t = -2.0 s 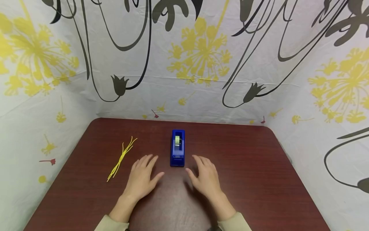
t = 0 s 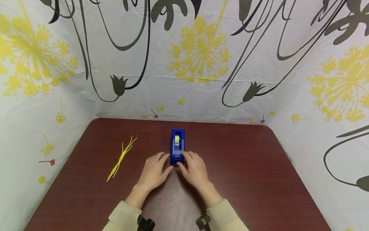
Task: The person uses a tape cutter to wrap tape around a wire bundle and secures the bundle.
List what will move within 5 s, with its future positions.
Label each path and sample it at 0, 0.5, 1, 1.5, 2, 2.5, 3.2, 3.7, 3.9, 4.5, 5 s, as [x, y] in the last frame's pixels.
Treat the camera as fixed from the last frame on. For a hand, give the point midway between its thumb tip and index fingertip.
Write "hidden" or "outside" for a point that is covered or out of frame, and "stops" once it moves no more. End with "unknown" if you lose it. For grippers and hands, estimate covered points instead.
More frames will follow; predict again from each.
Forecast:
right hand: [183, 157] [181, 156] [181, 156] [180, 156] [180, 155] [183, 154] [180, 153] [181, 150] [182, 148] [184, 153] [183, 155]

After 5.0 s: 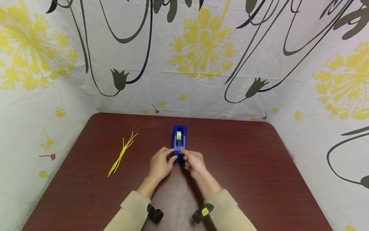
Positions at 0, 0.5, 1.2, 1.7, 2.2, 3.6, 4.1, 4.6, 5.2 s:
strip of clear tape: [180, 148] [180, 149] [180, 152] [180, 154] [179, 155] [180, 158] [179, 159] stops
right hand: [184, 151] [183, 153] [183, 156] [183, 158] [183, 161] [183, 163] [182, 165] stops

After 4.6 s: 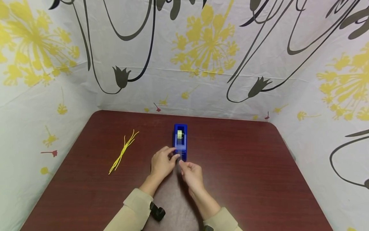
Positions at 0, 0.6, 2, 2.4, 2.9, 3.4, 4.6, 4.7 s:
left hand: [181, 152] [181, 152] [181, 152] [181, 152] [180, 152] [172, 153] [133, 152] [130, 152]
right hand: [183, 165] [183, 166] [181, 171] [180, 170] [181, 168] [187, 162] [187, 153] [188, 151]

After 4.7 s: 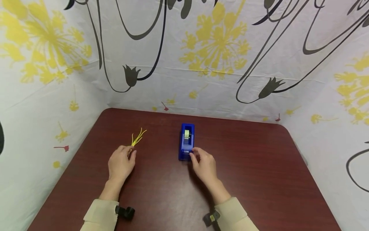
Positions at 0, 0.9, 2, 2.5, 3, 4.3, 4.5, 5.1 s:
yellow wire bundle: [131, 148] [131, 148] [132, 150] [132, 148] [131, 147] [130, 146] [133, 145] [139, 144]
left hand: [138, 150] [133, 152] [132, 154] [129, 153] [129, 153] [131, 149] [134, 148] [139, 147]

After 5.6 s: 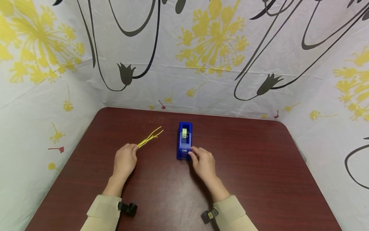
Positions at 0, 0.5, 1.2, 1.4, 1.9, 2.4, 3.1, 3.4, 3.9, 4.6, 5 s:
yellow wire bundle: [140, 145] [144, 146] [148, 147] [150, 147] [152, 148] [156, 149] [161, 151] [162, 151] [163, 151] stops
left hand: [141, 147] [145, 148] [149, 149] [150, 149] [153, 150] [157, 151] [162, 152] [163, 153] [165, 154] [166, 154] [168, 153]

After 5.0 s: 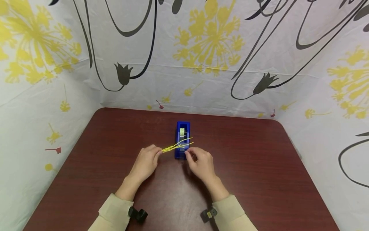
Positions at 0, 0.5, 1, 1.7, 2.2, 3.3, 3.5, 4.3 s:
yellow wire bundle: [164, 151] [168, 152] [174, 155] [177, 157] [177, 156] [177, 158] [177, 158] [178, 161]
left hand: [166, 152] [170, 154] [175, 156] [179, 157] [180, 158] [179, 159] [179, 159] [180, 162]
right hand: [190, 152] [187, 150] [184, 151] [181, 156] [182, 156] [182, 160] [183, 159] [185, 162]

